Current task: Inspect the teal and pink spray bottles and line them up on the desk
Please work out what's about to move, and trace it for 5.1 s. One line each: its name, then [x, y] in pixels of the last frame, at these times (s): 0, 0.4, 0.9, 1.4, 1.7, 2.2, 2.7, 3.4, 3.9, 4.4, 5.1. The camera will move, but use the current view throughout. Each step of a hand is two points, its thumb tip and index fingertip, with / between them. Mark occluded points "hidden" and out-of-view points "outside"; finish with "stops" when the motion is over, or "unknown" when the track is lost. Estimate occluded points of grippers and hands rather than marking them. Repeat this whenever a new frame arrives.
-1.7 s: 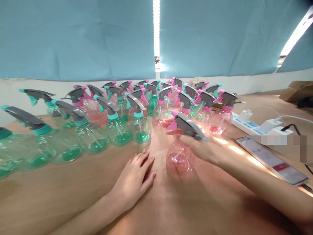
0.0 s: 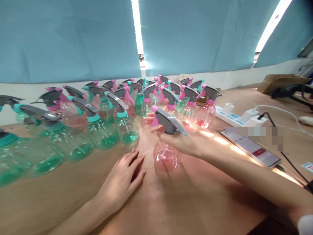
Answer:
left hand: [143, 168]/[144, 157] [144, 160]/[146, 150] stops
right hand: [159, 135]/[144, 117] [157, 134]/[146, 119] [157, 137]/[147, 119] [161, 139]/[149, 120] [161, 139]/[148, 122] [160, 136]/[148, 125] [165, 137]/[169, 140] [163, 137]/[149, 119] [161, 137]/[149, 115] [160, 136]/[149, 118] [162, 135]/[151, 120]

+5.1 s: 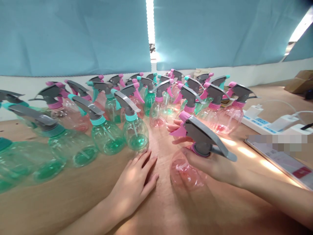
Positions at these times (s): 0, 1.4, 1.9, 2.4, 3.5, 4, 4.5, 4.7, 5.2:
right hand: [183, 148]/[169, 127] [191, 152]/[207, 159] [182, 148]/[168, 128] [186, 147]/[178, 145] [187, 148]/[177, 139] [188, 151]/[171, 126] [189, 150]/[181, 147] [190, 150]/[189, 151] [185, 146]/[175, 135]

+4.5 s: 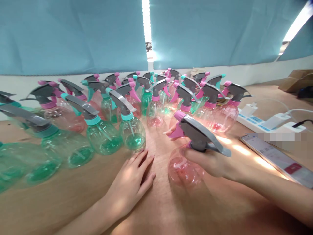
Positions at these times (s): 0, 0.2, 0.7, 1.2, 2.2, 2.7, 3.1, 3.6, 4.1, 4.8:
pink spray bottle with grey head: [190, 155] [191, 155] [190, 157] [193, 155] [166, 128] [158, 123] [158, 122] stops
pink spray bottle with grey head: [185, 108] [185, 108] [185, 108] [185, 108] [185, 108] [185, 108] [185, 108] [185, 108] [190, 116] [220, 174]
left hand: [152, 172]/[153, 156] [152, 172]/[153, 156] [152, 171]/[154, 156] [152, 169]/[154, 156] [156, 176]/[157, 162] [156, 177]/[158, 162] [156, 177]/[157, 162] [156, 175]/[158, 161] [166, 178]/[170, 165] [209, 199]/[184, 150]
right hand: [184, 149]/[176, 146] [185, 149]/[184, 150] [180, 145]/[171, 134] [177, 153]/[179, 121] [164, 136]/[169, 121] [156, 129]/[161, 116] [156, 131]/[161, 112] [189, 122]/[193, 111] [181, 120]/[187, 112] [205, 178]/[209, 161]

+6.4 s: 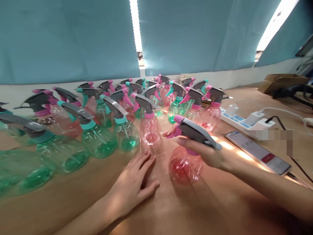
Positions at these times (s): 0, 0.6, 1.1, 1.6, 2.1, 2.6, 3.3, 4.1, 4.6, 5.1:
pink spray bottle with grey head: [188, 154] [175, 142] [170, 140] [171, 137] [167, 141] [161, 142] [158, 142] [157, 139] [161, 142] [161, 141]
right hand: [175, 140]/[170, 137] [177, 140]/[164, 135] [173, 138]/[174, 140] [172, 135]/[170, 138] [172, 136]/[165, 128] [166, 135]/[160, 128] [166, 135]/[160, 123] [166, 136]/[158, 126] [167, 136]/[160, 128] [166, 138]/[158, 128]

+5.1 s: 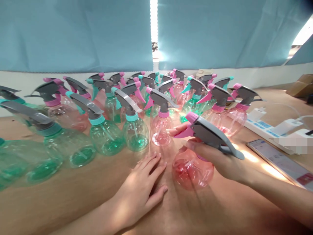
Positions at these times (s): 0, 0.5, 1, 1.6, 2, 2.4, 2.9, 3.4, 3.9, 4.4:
right hand: [185, 143]/[175, 129] [186, 144]/[180, 136] unknown

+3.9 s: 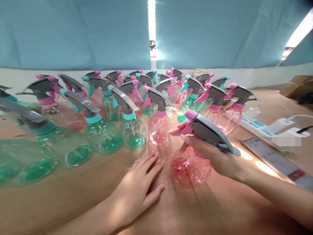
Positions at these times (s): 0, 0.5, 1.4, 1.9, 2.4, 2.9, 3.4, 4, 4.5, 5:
right hand: [184, 139]/[181, 134] [184, 135]/[182, 137] [185, 139]/[176, 124] [185, 138]/[176, 129] [185, 137]/[177, 129] [187, 139]/[179, 135] [188, 140]/[182, 142] [190, 143]/[187, 143] [192, 144]/[187, 142] [189, 140]/[181, 135]

